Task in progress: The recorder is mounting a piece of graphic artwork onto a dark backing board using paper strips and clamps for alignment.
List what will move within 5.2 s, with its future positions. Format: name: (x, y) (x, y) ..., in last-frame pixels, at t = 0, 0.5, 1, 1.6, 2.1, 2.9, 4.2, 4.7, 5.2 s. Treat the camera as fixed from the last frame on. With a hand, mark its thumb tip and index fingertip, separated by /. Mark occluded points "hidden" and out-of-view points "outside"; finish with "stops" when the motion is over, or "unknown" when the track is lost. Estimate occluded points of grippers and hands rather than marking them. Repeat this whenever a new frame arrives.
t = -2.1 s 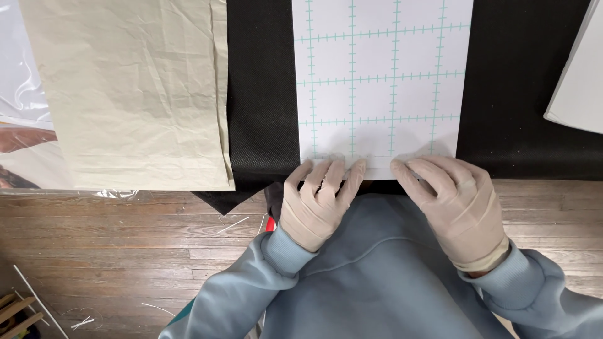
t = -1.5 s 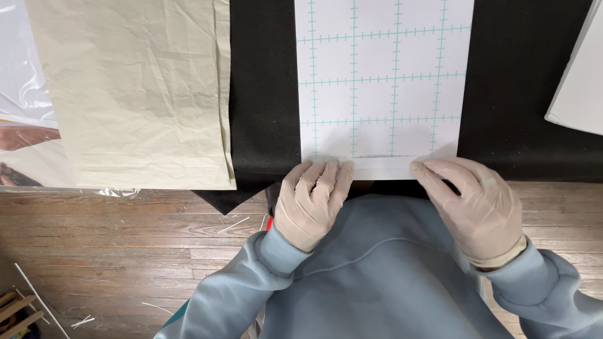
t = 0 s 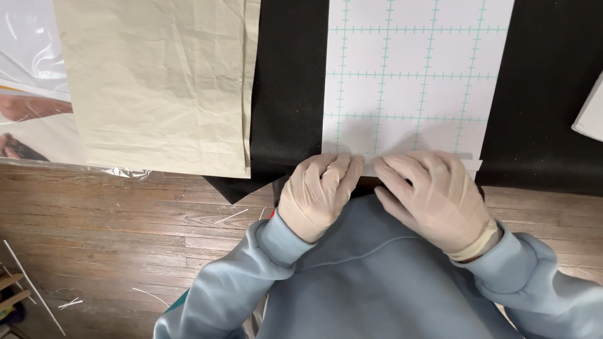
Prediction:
white board with green grid backing: (411, 80) (412, 85) (411, 86) (414, 80) (417, 79) (445, 31) (386, 93) (331, 32) outside
white rectangular paper strip: hidden hidden hidden hidden hidden outside outside outside (598, 65)
white rectangular paper strip: (591, 113) (591, 113) (591, 113) (591, 113) (591, 113) (591, 113) outside outside (428, 122)
left hand: (345, 167)/(356, 152) (350, 166)/(349, 128) (343, 166)/(350, 126) (347, 167)/(360, 140) (342, 169)/(353, 149) (446, 35)/outside (294, 156)/(298, 135) (260, 145)/(271, 114) (239, 128)/(242, 97)
right hand: (382, 187)/(382, 160) (361, 194)/(353, 164) (349, 193)/(351, 176) (403, 204)/(395, 168) (465, 200)/(463, 170) (419, 224)/(402, 184) (589, 93)/outside outside (502, 173)/(477, 105)

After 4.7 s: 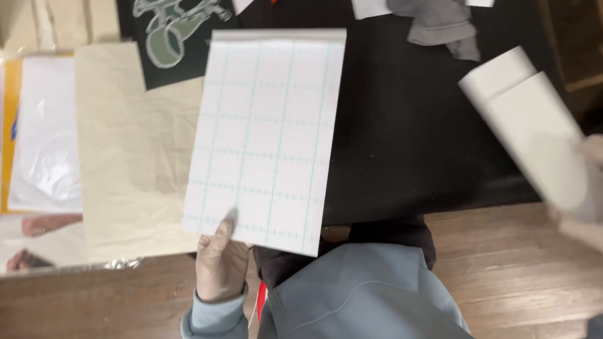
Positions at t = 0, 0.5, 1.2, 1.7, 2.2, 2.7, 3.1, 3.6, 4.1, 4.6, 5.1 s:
white board with green grid backing: (266, 139) (225, 122) (260, 114) (328, 117) (321, 120) (322, 133) (323, 134) (322, 135) stops
white rectangular paper strip: (496, 72) (440, 124) (378, 182) (378, 182) (404, 170) (391, 172) (388, 155) stops
white rectangular paper strip: (542, 141) (365, 178) (505, 110) (490, 103) stops
left hand: (228, 221)/(235, 199) (208, 212)/(208, 191) (250, 198)/(249, 192) (324, 195)/(329, 186) (305, 221)/(282, 179) (294, 214)/(282, 181) stops
right hand: (520, 199)/(545, 142) (414, 206)/(373, 164) (472, 182)/(473, 120) (398, 195)/(411, 133) (397, 200)/(392, 152) (389, 206)/(385, 168) (391, 198)/(387, 170) stops

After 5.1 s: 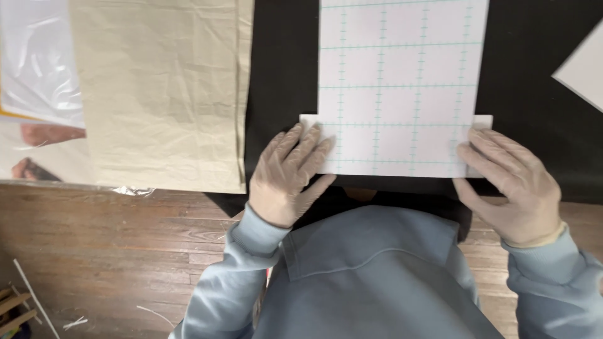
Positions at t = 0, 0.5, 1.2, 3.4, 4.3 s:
white board with green grid backing: (398, 83) (406, 73) (406, 68) (404, 91) (404, 91)
right hand: (455, 176)/(462, 145) (459, 175)/(462, 143) (459, 183)/(462, 150) outside (480, 103)/(491, 68)

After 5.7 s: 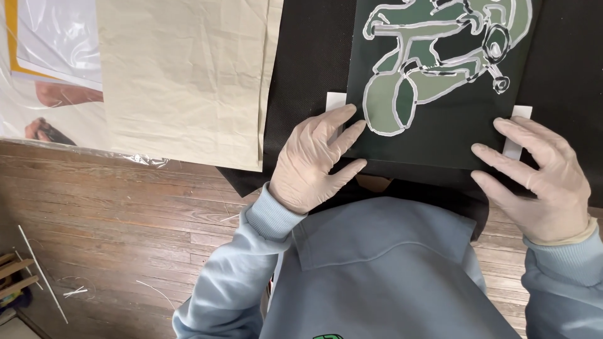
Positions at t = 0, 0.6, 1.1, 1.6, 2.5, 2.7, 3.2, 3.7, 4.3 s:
dark green scooter artwork print: (435, 71) (437, 79) (435, 86) (432, 91) (433, 125) (434, 131) (422, 141) (420, 137) (422, 126)
left hand: (363, 162)/(364, 120) (362, 162)/(366, 123) (359, 163)/(366, 126) (357, 165)/(365, 126) (356, 166)/(360, 125) (356, 161)/(361, 115) (346, 155)/(356, 126) (345, 150)/(358, 121) (349, 158)/(356, 119)
right hand: (477, 175)/(478, 150) (479, 175)/(478, 150) (485, 174)/(481, 152) (481, 177)/(478, 155) (499, 161)/(499, 137) (501, 159)/(501, 127) (498, 173)/(497, 155) (496, 167)/(489, 151) (487, 162)/(484, 146)

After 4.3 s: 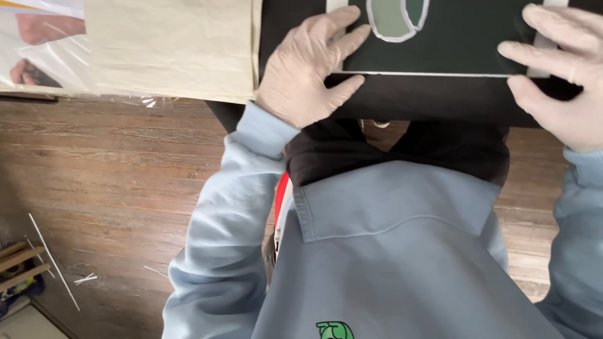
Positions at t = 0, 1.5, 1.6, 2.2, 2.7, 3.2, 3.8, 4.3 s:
dark green scooter artwork print: (443, 34) (450, 29) (450, 29) (450, 29) (448, 25) (457, 12) stops
left hand: (360, 80)/(369, 23) (360, 79)/(388, 28) (360, 79)/(389, 30) (366, 85)/(387, 32) (372, 83)/(387, 34) (365, 94)/(393, 37) (362, 90)/(374, 45) (363, 90)/(376, 43)
right hand: (516, 80)/(513, 56) (501, 89)/(501, 69) (500, 90)/(500, 68) (500, 91)/(499, 70) (502, 91)/(501, 69) (506, 100)/(501, 78) (503, 112)/(499, 87) (503, 109)/(498, 84)

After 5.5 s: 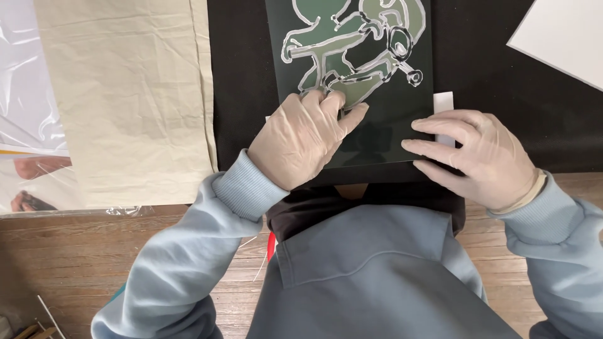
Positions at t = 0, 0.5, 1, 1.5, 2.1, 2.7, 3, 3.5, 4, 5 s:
dark green scooter artwork print: (356, 66) (351, 67) (342, 52) (347, 39) (349, 44) (353, 39) (354, 38) (349, 42) (348, 72) (348, 72)
white rectangular paper strip: (563, 38) (563, 38) (442, 108) (359, 157) (351, 151) (352, 143) (353, 140) (349, 140) (349, 138) (340, 142)
left hand: (354, 112)/(331, 109) (354, 112)/(324, 112) (335, 106)/(354, 95) (337, 97)/(350, 90) (343, 100)/(359, 99) (329, 104)/(351, 93) (326, 104)/(340, 89) (326, 102)/(335, 88) (317, 177)/(318, 131) (307, 174)/(305, 132)

